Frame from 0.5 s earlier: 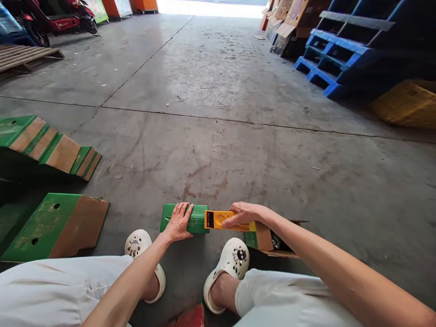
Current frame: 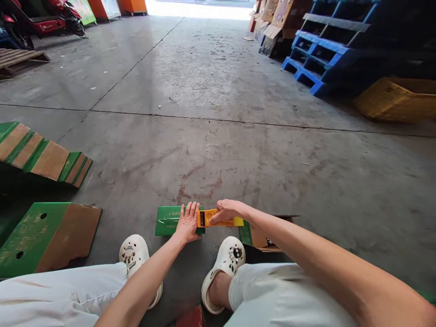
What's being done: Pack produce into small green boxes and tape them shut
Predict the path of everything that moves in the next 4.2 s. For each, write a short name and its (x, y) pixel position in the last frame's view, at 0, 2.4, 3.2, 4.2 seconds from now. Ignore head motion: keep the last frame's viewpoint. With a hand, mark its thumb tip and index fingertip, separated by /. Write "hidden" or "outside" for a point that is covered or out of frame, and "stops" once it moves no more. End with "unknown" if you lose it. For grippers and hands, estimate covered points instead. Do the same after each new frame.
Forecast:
yellow tape dispenser: hidden (216, 193) (201, 213) hidden

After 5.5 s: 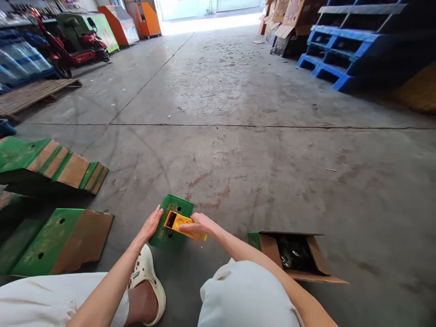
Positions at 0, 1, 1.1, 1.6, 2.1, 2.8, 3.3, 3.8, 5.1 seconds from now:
yellow tape dispenser: (183, 225) (187, 225) (192, 228) (201, 232) (183, 219) (168, 213) (196, 230) (213, 237) (208, 227)
small green cardboard box: (171, 223) (171, 214) (170, 213) (168, 214) (163, 210) (156, 204) (181, 216) (177, 216) (174, 217)
left hand: (162, 212)/(160, 205) (175, 234)/(155, 214) (174, 234)/(154, 214) (173, 235)/(158, 213) unknown
right hand: (180, 228)/(191, 230) (182, 229)/(195, 230) (189, 232)/(201, 234) (196, 234)/(208, 236) (179, 220)/(190, 225) (164, 214)/(175, 218) (191, 229)/(205, 236) (210, 238)/(224, 246) (203, 229)/(212, 232)

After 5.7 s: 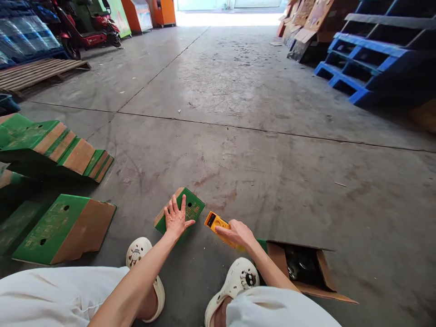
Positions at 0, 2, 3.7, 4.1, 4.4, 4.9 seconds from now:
yellow tape dispenser: (221, 228) (241, 220) (272, 208) (389, 268) (355, 252) (288, 223)
small green cardboard box: (180, 213) (219, 244) (46, 219) stops
small green cardboard box: (301, 266) (301, 266) (301, 266) (304, 272) (296, 269) (235, 248)
left hand: (192, 219)/(184, 195) (211, 240)/(203, 232) unknown
right hand: (218, 227)/(227, 234) (239, 226)/(244, 231) (277, 213)/(265, 214) (397, 269)/(370, 264) (371, 258)/(344, 253) (293, 228)/(283, 232)

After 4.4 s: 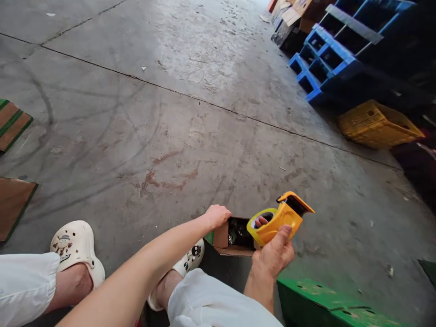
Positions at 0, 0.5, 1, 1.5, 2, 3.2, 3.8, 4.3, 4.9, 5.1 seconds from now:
yellow tape dispenser: (280, 222) (234, 198) (183, 195) (183, 195) (181, 197) (157, 195) (160, 188) (154, 185) (151, 197) (156, 201)
small green cardboard box: (235, 235) (185, 221) (138, 209) (134, 209) (133, 212) (122, 209) (135, 210) (137, 209) (127, 208) (134, 211)
right hand: (290, 226)/(272, 222) (236, 202)/(229, 206) (173, 206)/(184, 205) (161, 206)/(176, 202) (161, 207)/(175, 205) (152, 215)/(155, 191) (157, 207)/(157, 188) (157, 201)/(157, 180) (156, 212)/(146, 192) (162, 216)/(152, 193)

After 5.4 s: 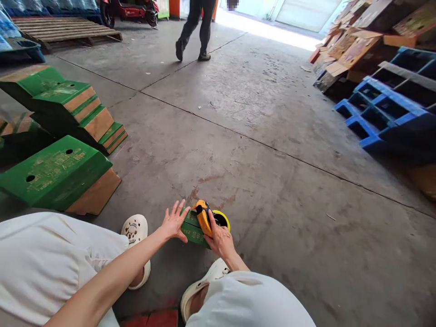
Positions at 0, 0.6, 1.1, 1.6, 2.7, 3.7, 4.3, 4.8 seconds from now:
yellow tape dispenser: (208, 219) (231, 216) (233, 211) (198, 222) (190, 222) (193, 226) (201, 228) (203, 227)
left hand: (186, 243)/(191, 208) (182, 241)/(195, 211) (188, 243)/(197, 212) (186, 241)/(192, 216) (179, 209)/(177, 212) (166, 201)/(165, 203) (151, 197)/(150, 200) (149, 201)/(150, 203)
right hand: (209, 235)/(209, 211) (224, 227)/(220, 215) (224, 220)/(225, 214) (201, 228)/(199, 212) (192, 225)/(192, 218) (194, 232)/(190, 217) (201, 232)/(198, 219) unknown

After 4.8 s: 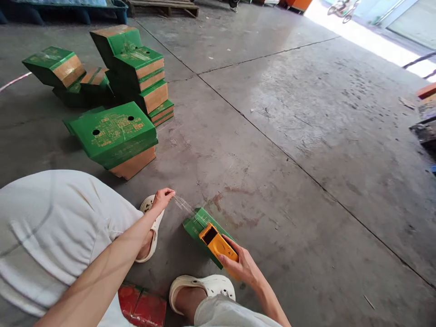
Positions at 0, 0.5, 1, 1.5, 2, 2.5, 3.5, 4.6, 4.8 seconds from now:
yellow tape dispenser: (223, 249) (225, 249) (226, 249) (226, 250) (225, 249) (226, 253) (229, 260) (284, 326) (267, 309)
small green cardboard box: (206, 234) (206, 234) (206, 234) (208, 234) (211, 238) (215, 242) (216, 242) (210, 241) (211, 244)
left hand: (175, 192)/(175, 194) (179, 200)/(178, 202) (187, 213)/(188, 213) (192, 213)/(194, 211) (189, 243)/(208, 213) (191, 242)/(210, 218) (199, 251)/(217, 225) (214, 268)/(233, 242) (213, 268)/(233, 243)

